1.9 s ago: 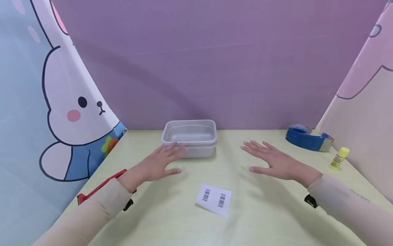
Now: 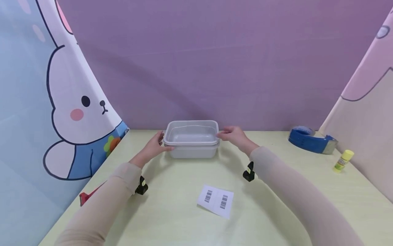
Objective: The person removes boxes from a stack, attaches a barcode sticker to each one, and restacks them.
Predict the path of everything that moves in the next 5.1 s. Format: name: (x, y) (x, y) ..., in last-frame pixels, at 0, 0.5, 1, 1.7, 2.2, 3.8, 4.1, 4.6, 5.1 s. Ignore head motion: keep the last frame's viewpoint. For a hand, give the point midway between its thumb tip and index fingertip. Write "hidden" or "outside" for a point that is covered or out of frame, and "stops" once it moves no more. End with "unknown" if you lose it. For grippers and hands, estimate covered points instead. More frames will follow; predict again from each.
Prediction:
white plastic box: (192, 135) (191, 135) (192, 135) (191, 129) (195, 122) (247, 126) (250, 132) (250, 140) (252, 141)
right hand: (219, 132) (214, 135) (216, 134) (217, 128) (223, 120) (275, 124) (279, 130) (277, 138) (279, 140)

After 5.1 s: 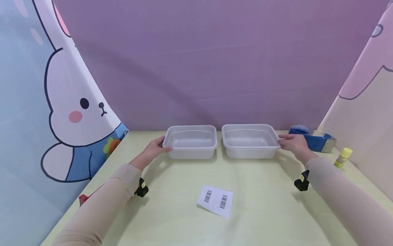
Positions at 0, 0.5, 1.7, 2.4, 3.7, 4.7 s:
barcode sticker: (223, 202) (223, 202) (223, 202) (223, 202) (225, 201) (225, 194)
left hand: (167, 141) (165, 141) (195, 161) (211, 187) (212, 189) (211, 184)
right hand: (278, 139) (281, 134) (248, 144) (227, 174) (217, 189) (216, 183)

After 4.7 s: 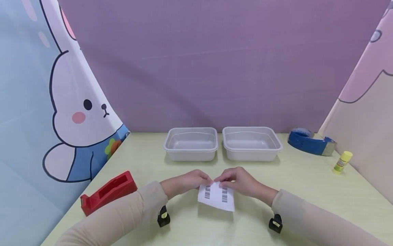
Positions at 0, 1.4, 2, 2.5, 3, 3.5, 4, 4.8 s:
barcode sticker: (225, 195) (225, 191) (226, 192) (224, 188) (223, 180) (221, 172) (209, 169) (194, 160)
barcode sticker: (208, 193) (207, 189) (208, 195) (205, 193) (203, 204) stops
sticker backing sheet: (216, 195) (216, 191) (218, 193) (215, 191) (213, 206) stops
left hand: (211, 186) (213, 179) (211, 185) (209, 190) (207, 196) (215, 182) (202, 169) (184, 160)
right hand: (216, 184) (216, 178) (217, 181) (219, 178) (224, 169) (224, 163) (215, 166) (198, 163)

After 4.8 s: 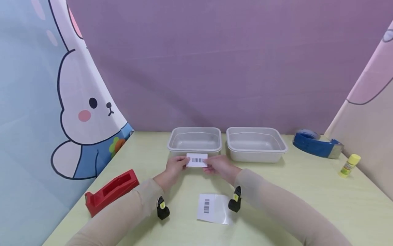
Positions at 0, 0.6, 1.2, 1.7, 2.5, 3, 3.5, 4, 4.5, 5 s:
left hand: (188, 160) (187, 157) (186, 157) (188, 157) (189, 160) (193, 158) (195, 159) (198, 160) (200, 158) (203, 160)
right hand: (202, 163) (200, 159) (201, 157) (201, 157) (201, 158) (201, 159) (201, 160) (202, 161) (208, 158) (212, 156)

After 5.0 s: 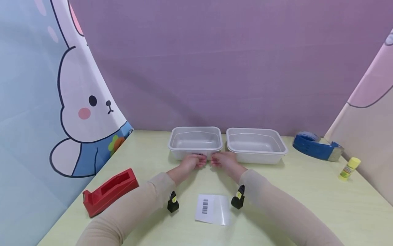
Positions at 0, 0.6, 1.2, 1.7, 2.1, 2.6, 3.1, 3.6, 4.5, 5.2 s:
barcode sticker: (205, 206) (205, 206) (205, 206) (205, 206) (205, 206) (205, 205) (205, 201) (209, 197) (210, 202) (213, 202)
sticker backing sheet: (213, 209) (213, 209) (213, 209) (213, 209) (213, 209) (214, 207) (214, 203) (217, 198) (219, 204) (211, 212)
left hand: (202, 161) (195, 159) (187, 160) (192, 170) (203, 197) (201, 200) (202, 196) (205, 194) (209, 189) (203, 197)
right hand: (211, 157) (203, 157) (205, 161) (209, 167) (213, 176) (213, 188) (214, 189) (216, 190) (212, 192) (216, 192)

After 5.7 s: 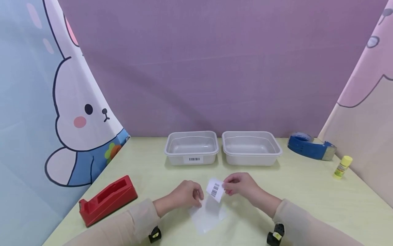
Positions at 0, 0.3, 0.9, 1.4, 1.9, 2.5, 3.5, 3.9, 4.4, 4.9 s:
barcode sticker: (215, 190) (224, 183) (240, 167) (252, 166) (254, 163) (253, 162) (254, 162) (259, 164) (254, 162) (254, 161)
left hand: (200, 203) (211, 191) (232, 172) (243, 168) (245, 165) (244, 162) (246, 167) (254, 163) (245, 163) (245, 163)
right hand: (222, 186) (231, 180) (247, 172) (256, 167) (259, 163) (260, 161) stops

